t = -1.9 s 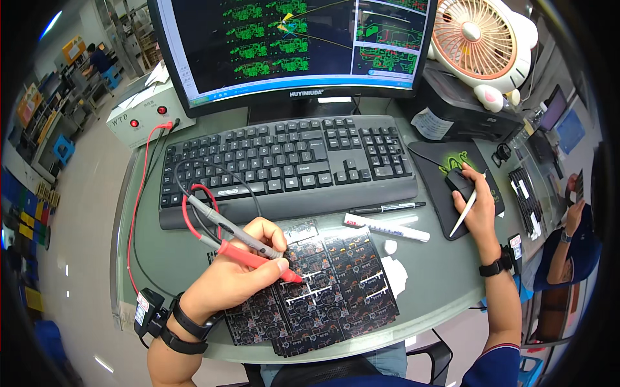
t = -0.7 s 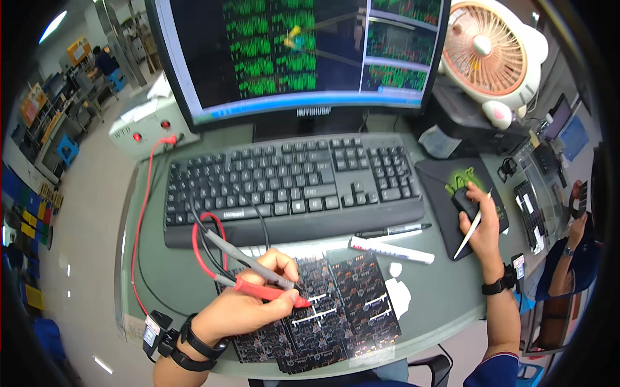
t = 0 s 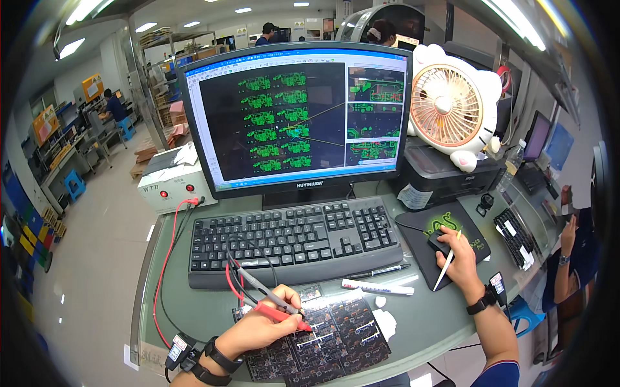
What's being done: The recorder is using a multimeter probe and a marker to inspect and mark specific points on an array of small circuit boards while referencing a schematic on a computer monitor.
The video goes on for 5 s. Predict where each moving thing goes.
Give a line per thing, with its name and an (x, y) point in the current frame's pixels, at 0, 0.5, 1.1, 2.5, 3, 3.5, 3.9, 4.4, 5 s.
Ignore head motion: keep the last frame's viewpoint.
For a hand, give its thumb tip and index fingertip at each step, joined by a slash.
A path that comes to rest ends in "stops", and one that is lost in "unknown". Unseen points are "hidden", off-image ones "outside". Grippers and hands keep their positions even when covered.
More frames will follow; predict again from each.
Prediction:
red multimeter probe: (279, 316) (279, 315) (279, 311) (275, 302) (276, 315) (275, 317) (276, 322) stops
grey multimeter probe: (268, 293) (269, 292) (270, 291) (268, 283) (374, 289) (366, 316) stops
slim white pen-shaped knife: (446, 266) (449, 266) outside (309, 314) (403, 302) (385, 331) stops

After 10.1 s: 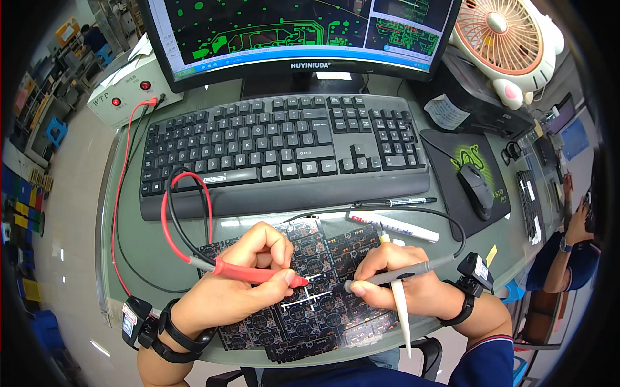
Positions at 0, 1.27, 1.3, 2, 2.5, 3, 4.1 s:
red multimeter probe: (256, 275) (259, 271) (260, 273) (253, 278) (254, 277) (244, 266) (197, 250)
grey multimeter probe: (390, 277) (390, 260) (391, 261) (401, 258) (399, 258) (238, 231) (156, 211)
slim white pen-shaped knife: (400, 303) (400, 295) (401, 297) (410, 294) (413, 290) (377, 297) (427, 233)
white paint marker: (393, 225) (393, 225) (393, 225) (393, 225) (393, 225) (393, 225) (391, 211)
left hand: (293, 276)/(279, 261) (294, 274)/(280, 263) (294, 274)/(280, 264) (290, 277)/(274, 264) (293, 278)/(280, 263) (286, 283)/(293, 265) (194, 206)/(227, 237)
right hand: (351, 291)/(365, 282) (353, 279)/(365, 270) (354, 280)/(365, 271) (362, 275)/(377, 270) (362, 274)/(375, 269) (320, 272)/(321, 245) (419, 224)/(419, 211)

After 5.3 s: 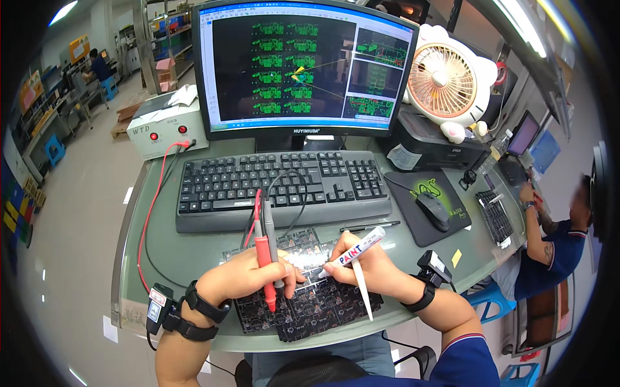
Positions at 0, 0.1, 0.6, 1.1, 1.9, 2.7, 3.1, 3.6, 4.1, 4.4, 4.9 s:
red multimeter probe: (264, 265) (265, 265) (260, 259) (246, 234) (195, 208) (267, 264) (273, 268) (275, 270) (267, 262) (276, 268) (280, 273)
grey multimeter probe: (272, 246) (273, 246) (266, 237) (243, 206) (204, 195) (273, 242) (278, 245) (283, 247) (274, 242) (282, 246) (286, 251)
slim white pen-shaped knife: (360, 283) (355, 287) (367, 279) (377, 230) (348, 241) (386, 268) (352, 293) (382, 293) (355, 278) (387, 283) (360, 316)
white paint marker: (354, 253) (347, 258) (360, 247) (358, 207) (333, 223) (376, 259) (342, 286) (365, 281) (344, 266) (378, 253) (350, 295)
black circuit board panel: (323, 288) (323, 288) (323, 288) (318, 266) (291, 281) (338, 276) (337, 279) (335, 277) (332, 279) (335, 281) (338, 282)
white paper label: hidden hidden hidden hidden (269, 299) (330, 290) (324, 293) (330, 291) (324, 273) stops
left hand: (288, 270)/(290, 292) (288, 269)/(291, 291) (282, 258)/(289, 284) (264, 226)/(275, 246) (212, 206)/(240, 245) (292, 263)/(291, 292) (297, 268)/(295, 295) (300, 269)/(296, 294) (289, 259)/(283, 288) (299, 266)/(295, 290) (304, 272)/(298, 295)
right hand: (326, 270)/(337, 262) (321, 274)/(334, 265) (331, 264)/(343, 257) (337, 211)/(337, 214) (305, 220)/(307, 207) (355, 263)/(366, 249) (323, 299)/(333, 278) (332, 288)/(341, 271) (323, 270)/(333, 257) (349, 252)/(348, 235) (322, 307)/(332, 296)

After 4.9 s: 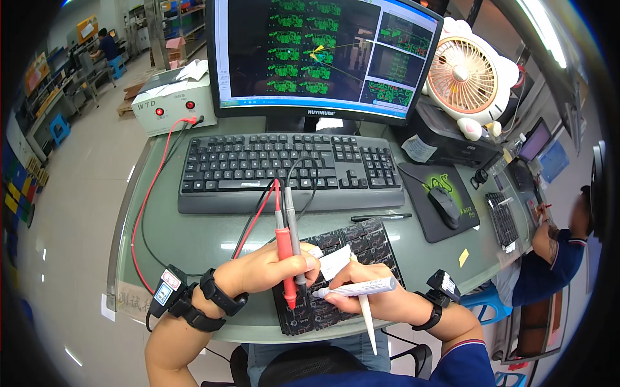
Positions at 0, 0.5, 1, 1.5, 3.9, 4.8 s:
red multimeter probe: (286, 261) (286, 261) (284, 259) (283, 257) (314, 243) (260, 240)
grey multimeter probe: (294, 238) (294, 237) (293, 236) (296, 235) (366, 225) (267, 222)
slim white pen-shaped knife: (366, 312) (376, 308) (371, 306) (412, 248) (424, 223) (465, 205)
white paint marker: (357, 288) (366, 281) (358, 278) (373, 228) hidden (391, 223)
left hand: (312, 261)/(304, 285) (312, 262)/(304, 285) (309, 260)/(301, 284) (307, 263)/(298, 288) (337, 250)/(334, 268) (284, 235)/(278, 262)
right hand: (328, 299)/(339, 288) (338, 295)/(349, 286) (330, 295)/(340, 284) (369, 230)/(370, 228) (403, 190)/(410, 187) (454, 170)/(430, 163)

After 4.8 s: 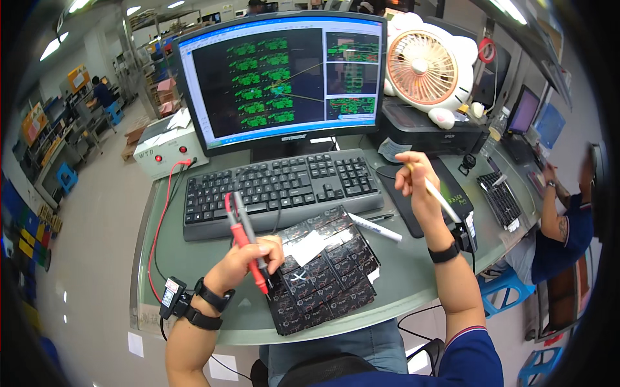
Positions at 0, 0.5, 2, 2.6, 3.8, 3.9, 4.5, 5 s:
red multimeter probe: (248, 253) (263, 262) (268, 260) (267, 260) (230, 244) stops
grey multimeter probe: (252, 238) (270, 243) (277, 241) (276, 241) (225, 223) (225, 222) (226, 223) (234, 224)
slim white pen-shaped knife: (437, 195) (358, 285) (346, 302) (353, 304) (474, 167) (472, 169) (459, 175) (435, 242)
black circuit board panel: (322, 265) (319, 270) (311, 266) (310, 265) (436, 143) (437, 146) (425, 157) (422, 153)
white paper label: (308, 248) (308, 248) (308, 248) (308, 248) (430, 135) (432, 139) (420, 151) (420, 147)
left hand: (266, 247)/(267, 271) (282, 262)/(277, 282) (285, 260)/(279, 283) (285, 261)/(277, 284) (238, 230)/(250, 254) (238, 230)/(250, 253) (241, 229)/(249, 254) (248, 233)/(251, 254)
right hand: (415, 164)/(396, 163) (328, 293)/(323, 284) (322, 304)/(326, 296) (328, 304)/(330, 296) (459, 153)/(469, 157) (458, 154)/(467, 158) (447, 163)/(455, 164) (410, 243)/(426, 235)

